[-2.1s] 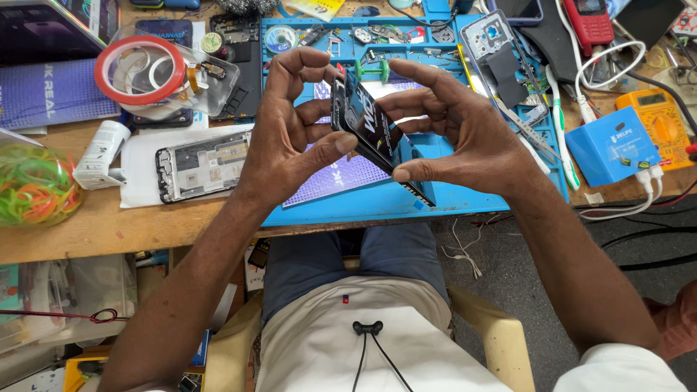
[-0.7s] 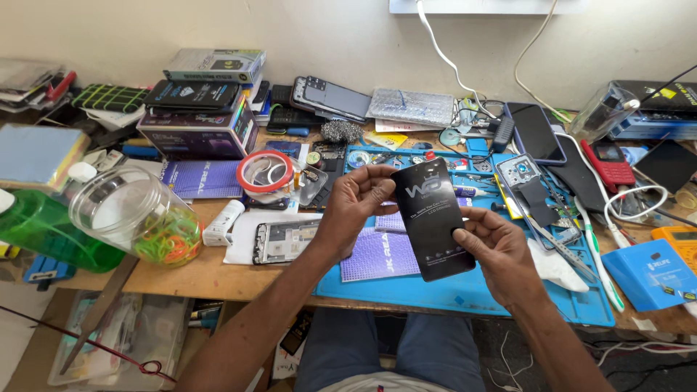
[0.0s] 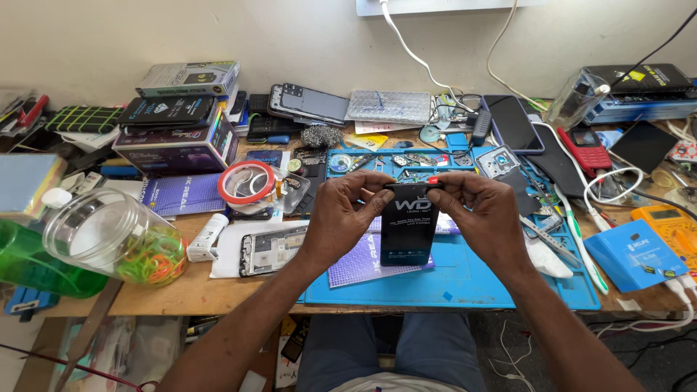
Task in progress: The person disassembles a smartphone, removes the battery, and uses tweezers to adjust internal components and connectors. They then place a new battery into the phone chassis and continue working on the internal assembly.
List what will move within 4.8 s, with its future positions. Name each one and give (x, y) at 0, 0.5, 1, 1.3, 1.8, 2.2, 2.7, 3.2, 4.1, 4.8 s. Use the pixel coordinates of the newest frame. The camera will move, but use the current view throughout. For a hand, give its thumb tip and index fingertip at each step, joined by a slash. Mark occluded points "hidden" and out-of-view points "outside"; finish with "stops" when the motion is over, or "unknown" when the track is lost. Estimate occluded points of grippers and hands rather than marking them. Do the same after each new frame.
smartphone display assembly with orange flex cables: (409, 223) (403, 203) (427, 174) (422, 178) (394, 217) (368, 231) (426, 279) (431, 272) (529, 254) (559, 282)
purple and white bubble-wrap packet: (444, 223) (444, 223) (444, 223) (444, 223) (444, 223) (444, 223) (444, 223) (444, 223) (444, 223) (414, 216)
purple HD+ Combo bubble sleeve: (357, 264) (357, 264) (357, 264) (357, 264) (357, 264) (357, 264) (357, 264) (357, 264) (398, 259) (399, 258)
left hand: (391, 197)/(393, 186) (370, 164)/(374, 159) (406, 227)/(400, 237) (412, 229)/(388, 180) (359, 218)/(392, 208) (377, 197)/(390, 185) (402, 242)/(416, 229) (422, 237)/(435, 234) (394, 299)/(400, 258) (385, 281)/(380, 235)
right hand: (431, 195)/(431, 182) (422, 251)/(418, 229) (437, 229)/(433, 207) (434, 231)/(441, 203) (441, 239)/(432, 226) (567, 258)/(588, 223) (501, 260)/(500, 234) (462, 255)/(463, 234) (557, 235)/(551, 219) (582, 262)/(571, 242)

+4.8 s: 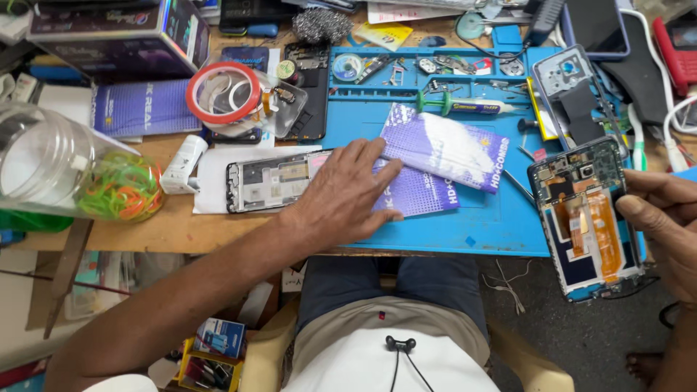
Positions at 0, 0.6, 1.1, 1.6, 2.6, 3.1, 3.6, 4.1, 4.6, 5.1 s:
smartphone display assembly with orange flex cables: (588, 220) (505, 231) (423, 215) (421, 214) (420, 207) (410, 206) (406, 205) (403, 208) (412, 206) (413, 203)
purple and white bubble-wrap packet: (444, 148) (459, 143) stops
purple HD+ Combo bubble sleeve: (414, 193) (404, 176) stops
grey phone midframe with pink patches: (278, 182) (310, 177) (259, 177) stops
left hand: (394, 215)/(393, 164) (320, 213)/(335, 167) (367, 248)/(383, 204) (364, 261)/(381, 214) (368, 267)/(380, 220) (372, 246)/(372, 194) (376, 246)/(375, 203) (379, 244)/(377, 204) (378, 243)/(376, 195) (376, 242)/(372, 199)
right hand: (626, 200)/(616, 175) (519, 204)/(505, 193) (428, 184)/(418, 172) (460, 256)/(459, 192) (444, 266)/(450, 226) (422, 222)/(413, 208) (422, 220)/(396, 210) (436, 220)/(399, 211) (441, 206)/(415, 203) (437, 226)/(405, 214)

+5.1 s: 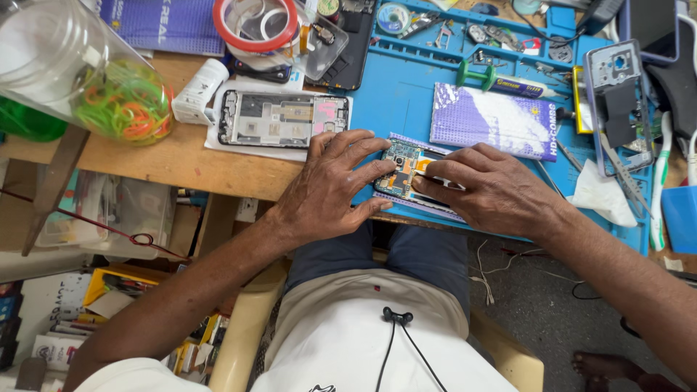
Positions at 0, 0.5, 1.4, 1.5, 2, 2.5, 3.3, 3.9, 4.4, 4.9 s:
smartphone display assembly with orange flex cables: (433, 176) (427, 174) (438, 184) (441, 184) (438, 183) (436, 185) (437, 188) (438, 180) (438, 180) (450, 188)
purple and white bubble-wrap packet: (493, 121) (493, 121) (493, 121) (493, 121) (480, 118) outside hidden hidden hidden hidden
long metal tweezers: (550, 180) (550, 180) (550, 180) (550, 180) hidden hidden (567, 193) (607, 275) (667, 286) (573, 253)
left hand: (387, 210)/(391, 166) (384, 214)/(397, 176) (401, 235)/(406, 166) (399, 228)/(407, 165) (409, 157)/(431, 106) (401, 165)/(412, 119) (389, 213)/(409, 142) (470, 299)/(489, 274) (441, 268)/(437, 231) (409, 219)/(423, 151)
right hand: (446, 205)/(417, 188) (446, 206)/(418, 184) (455, 233)/(465, 178) (466, 225)/(471, 177) (521, 154)/(509, 128) (557, 8)/outside (557, 229)/(567, 201) (536, 300)/(555, 290) (575, 285)/(578, 270) (498, 232)/(510, 213)

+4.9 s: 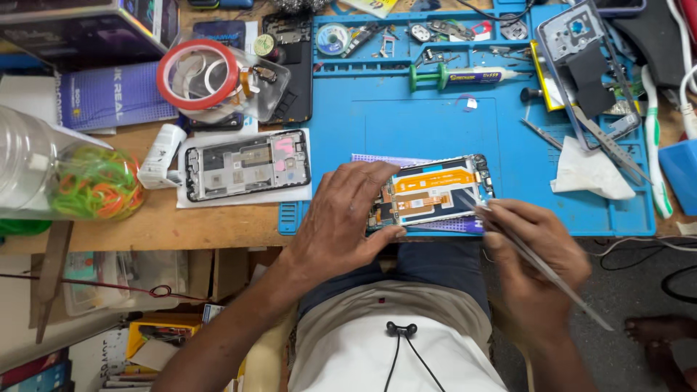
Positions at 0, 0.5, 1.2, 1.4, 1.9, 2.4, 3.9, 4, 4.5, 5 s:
long metal tweezers: (539, 262) (451, 242) (439, 245) (442, 245) (443, 243) (441, 242) (437, 239) (436, 238) (468, 237) (577, 227)
blue adhesive backing strip: hidden (435, 168) (435, 168) (435, 168) (435, 168) (435, 168) (430, 166) (431, 167) (430, 166) (496, 159)
left hand: (397, 231)/(393, 163) (402, 235)/(383, 159) (404, 238)/(384, 160) (402, 237)/(385, 161) (402, 236)/(386, 161) (406, 236)/(387, 159) (386, 161)/(396, 165) (385, 161)/(396, 165) (395, 162)/(392, 170) (389, 160)/(387, 166)
right hand: (489, 228)/(496, 207) (420, 215)/(419, 194) (414, 218)/(412, 203) (417, 216)/(415, 200) (419, 213)/(417, 196) (419, 212)/(421, 194) (413, 209)/(414, 190) (414, 208)/(412, 189) (443, 199)/(446, 185) (548, 181)/(560, 173)

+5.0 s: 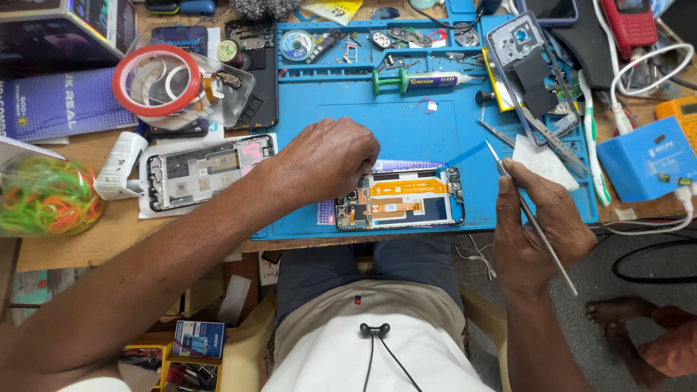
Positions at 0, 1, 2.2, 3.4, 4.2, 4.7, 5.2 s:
smartphone display assembly with orange flex cables: (400, 198) (400, 198) (379, 185) (375, 189) (380, 189) stops
long metal tweezers: (530, 218) (564, 269) (478, 165) (399, 130) (395, 130) (385, 128) (396, 123)
left hand: (359, 163)/(357, 169) (326, 308)/(345, 262) (351, 222)/(345, 163) stops
right hand: (505, 177)/(514, 169) (524, 239)/(533, 228) (441, 175)/(441, 160) (391, 152)/(383, 126) (388, 154)/(378, 126) (382, 157)/(370, 133) (396, 152)/(380, 130)

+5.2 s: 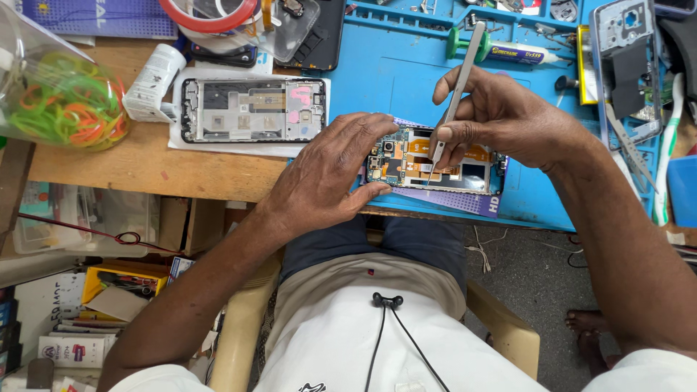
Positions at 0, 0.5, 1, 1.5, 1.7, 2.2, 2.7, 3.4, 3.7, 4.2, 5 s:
smartphone display assembly with orange flex cables: (433, 159) (435, 161) (435, 159) (431, 139) (436, 147) stops
long metal tweezers: (457, 95) (518, 93) (504, 181) (537, 236) (529, 233) (520, 249) (525, 235) (511, 246) (509, 242) (504, 231) (498, 211)
left hand: (385, 191)/(394, 123) (383, 191)/(391, 123) (381, 191)/(395, 120) (407, 202)/(383, 129) (422, 260)/(410, 176) (432, 256)/(452, 191) stops
right hand: (451, 127)/(436, 99) (508, 116)/(503, 85) (477, 184)/(484, 171) (503, 206)/(514, 193) (499, 208)/(509, 189) (492, 220)/(499, 195) (488, 214)/(490, 182) (483, 215)/(488, 196) (482, 213)/(488, 194) (477, 203)/(482, 182) (471, 184)/(477, 162)

